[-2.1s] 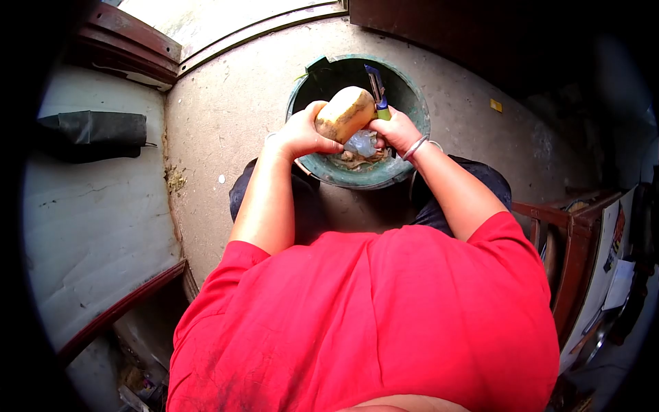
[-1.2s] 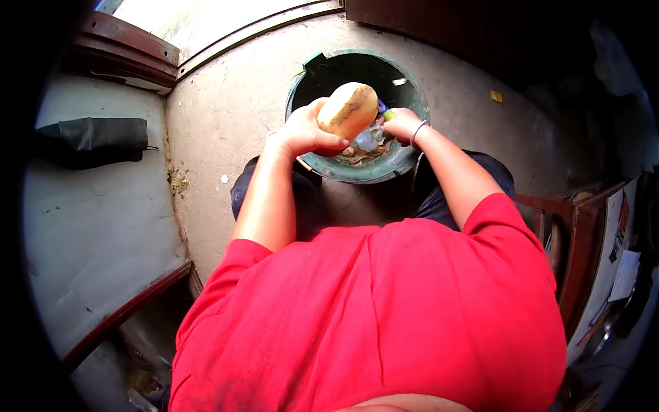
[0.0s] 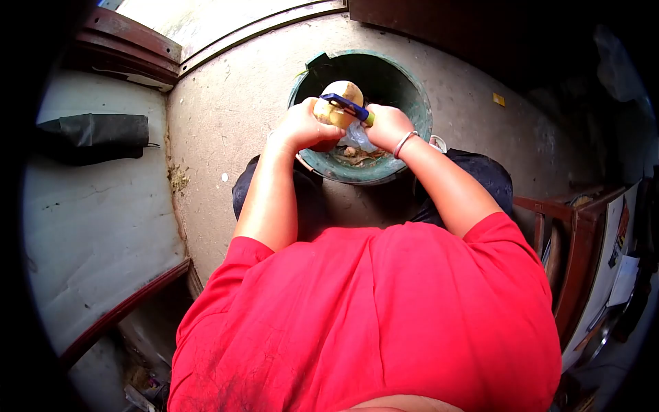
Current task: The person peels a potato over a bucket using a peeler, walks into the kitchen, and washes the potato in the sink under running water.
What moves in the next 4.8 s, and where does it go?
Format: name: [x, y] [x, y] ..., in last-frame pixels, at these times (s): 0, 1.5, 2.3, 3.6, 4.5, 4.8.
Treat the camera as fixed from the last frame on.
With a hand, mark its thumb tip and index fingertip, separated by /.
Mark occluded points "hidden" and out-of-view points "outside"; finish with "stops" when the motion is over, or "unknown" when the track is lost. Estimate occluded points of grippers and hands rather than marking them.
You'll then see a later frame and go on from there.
large potato: [339, 104] [337, 103] [338, 105] [349, 103] stops
blue and green peeler: [357, 110] [347, 122] [370, 98] [383, 86] [396, 80] [382, 94]
left hand: [341, 134]/[326, 110] [336, 132]/[325, 117] [339, 133]/[325, 107] [341, 132]/[334, 89] [342, 134]/[339, 91] [336, 129]/[334, 90]
right hand: [367, 123]/[367, 120] [346, 136]/[355, 128] [365, 116]/[372, 112] [380, 108]/[379, 106] [384, 99]/[384, 102] [383, 120]/[378, 116]

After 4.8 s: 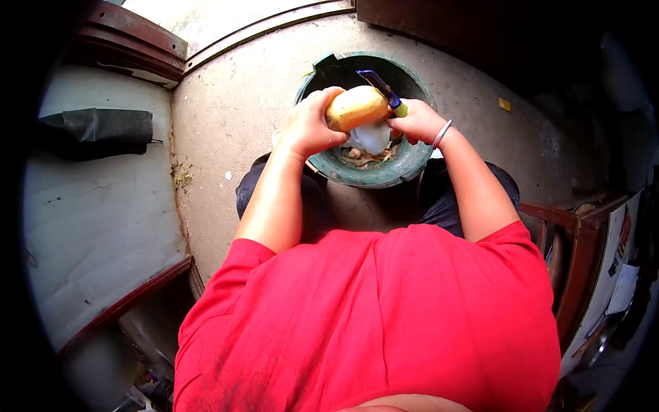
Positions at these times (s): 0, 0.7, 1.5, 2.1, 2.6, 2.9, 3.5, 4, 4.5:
large potato: [356, 108] [376, 127] [354, 98] [343, 92] [337, 95] [330, 99] [334, 107] [340, 114] [337, 110]
blue and green peeler: [390, 98] [385, 94] [385, 86] [377, 88] [368, 94] [362, 95] [356, 113] [378, 90] [375, 93]
left hand: [344, 132]/[342, 92] [356, 141]/[368, 98] [331, 106]/[323, 113] [357, 122]/[337, 84] [348, 121]/[332, 82] [344, 122]/[329, 83] [341, 127]/[330, 87] [348, 135]/[338, 93] [345, 133]/[333, 94]
right hand: [391, 124]/[386, 119] [393, 99]/[378, 123] [376, 115]/[360, 100] [355, 118]/[349, 99] [343, 125]/[344, 107] [348, 122]/[349, 106] [363, 122]/[367, 115] [378, 110]/[383, 107] [367, 117]/[369, 113]

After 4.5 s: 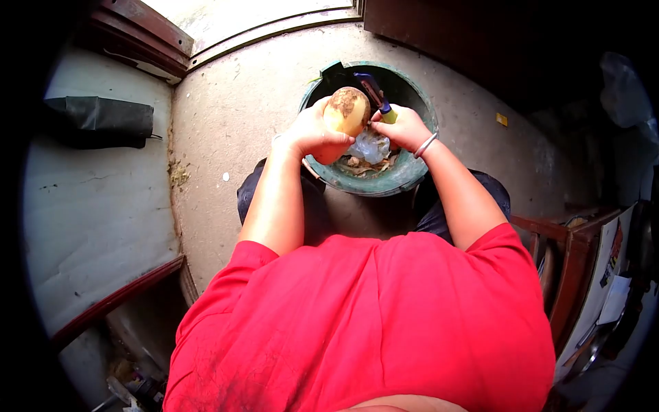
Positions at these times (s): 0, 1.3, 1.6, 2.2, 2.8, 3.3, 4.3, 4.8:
large potato: [343, 117] [349, 124] stops
blue and green peeler: [381, 103] [367, 124] [384, 109] [387, 115] [387, 108] [424, 101] [384, 124] [373, 119]
left hand: [351, 141]/[340, 101] [352, 147]/[342, 114] [355, 152]/[348, 114] [356, 150]/[350, 138] [351, 146]/[348, 126] [350, 147]/[349, 130] [357, 153]/[350, 117] [352, 151]/[344, 111]
right hand: [372, 126]/[374, 123] [377, 137]/[376, 128] [386, 129]/[390, 124] [377, 128]/[380, 123] [384, 125]/[391, 117] [432, 117]/[431, 106] [388, 143]/[392, 135] [380, 135]/[385, 130]

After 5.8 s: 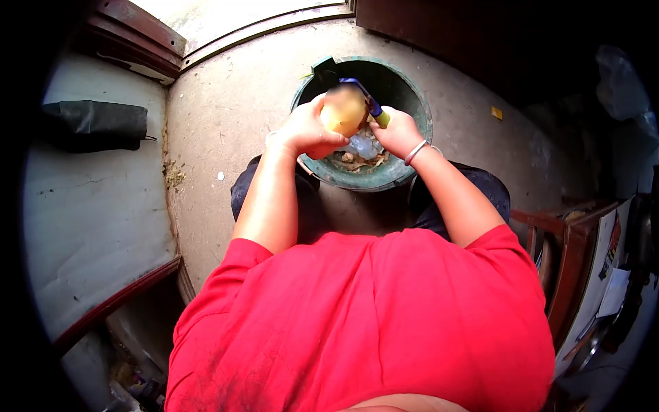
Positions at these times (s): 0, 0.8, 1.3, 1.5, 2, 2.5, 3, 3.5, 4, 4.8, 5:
blue and green peeler: [373, 106] [357, 118] [358, 115] [390, 107] [378, 106] [376, 104] [358, 125] [384, 101] [371, 110] [382, 105] [375, 115]
left hand: [345, 141]/[336, 102] [339, 137]/[324, 117] [339, 136]/[329, 130] [345, 141]/[338, 141] [356, 133]/[349, 110] [353, 137]/[345, 106] [346, 133]/[333, 108] [347, 138]/[335, 116] [349, 138]/[339, 110] [350, 141]/[342, 106] [351, 142]/[344, 109]
right hand: [368, 125]/[374, 121] [365, 132]/[373, 124] [370, 129]/[374, 123] [392, 129]/[403, 125] [367, 116]/[360, 121] [370, 111]/[361, 123] [363, 138]/[368, 130] [379, 120]/[386, 119] [366, 126]/[371, 123] [377, 118]/[384, 116] [368, 128]/[374, 124]

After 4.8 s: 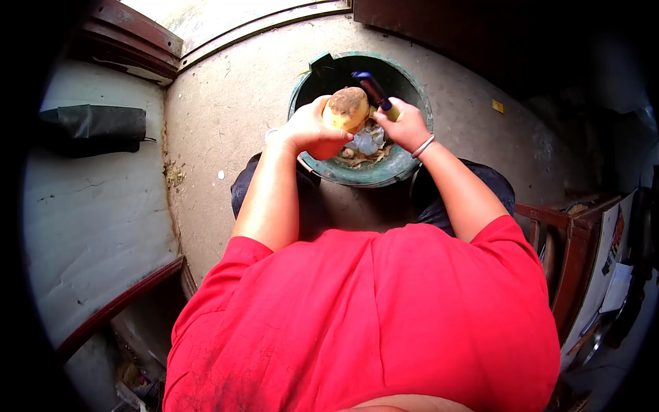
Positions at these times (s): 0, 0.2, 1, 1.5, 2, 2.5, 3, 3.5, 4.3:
blue and green peeler: [381, 100] [374, 110] [388, 97] [354, 122] [406, 83] [350, 123] [352, 122] [397, 94] [382, 98]
left hand: [349, 137]/[340, 102] [350, 138]/[342, 104] [353, 142]/[345, 103] [344, 129]/[325, 99] [349, 143]/[334, 109] [346, 129]/[331, 102] [351, 133]/[334, 106] [348, 145]/[334, 113] [351, 137]/[337, 96]
right hand: [377, 113]/[383, 111] [367, 123]/[373, 120] [379, 119]/[385, 121] [358, 143]/[366, 133] [396, 102]/[405, 99] [355, 141]/[361, 135] [360, 140]/[364, 130] [391, 114]/[399, 111] [368, 125]/[369, 123]

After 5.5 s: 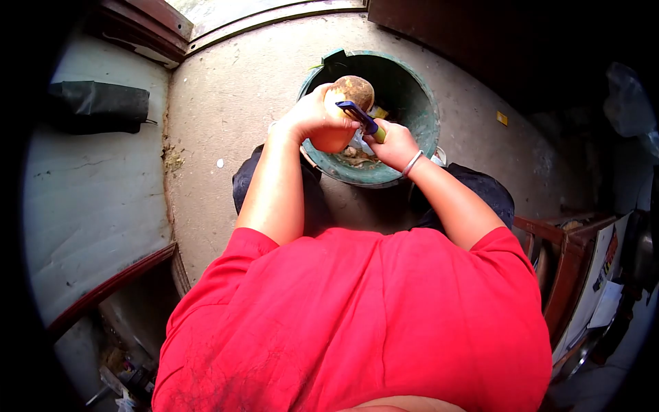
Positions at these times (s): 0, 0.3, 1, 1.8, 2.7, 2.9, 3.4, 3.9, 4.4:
blue and green peeler: [368, 123] [371, 114] [370, 123] [408, 90] [393, 94] [369, 111] [404, 92] [366, 117] [381, 103]
right hand: [365, 138]/[369, 132] [376, 126]/[377, 122] [357, 134]/[365, 128] [386, 99]/[390, 105] [381, 109]/[389, 111] [364, 127]/[374, 121] [391, 108]/[398, 106] [379, 132]/[381, 123] [375, 123]/[380, 118]

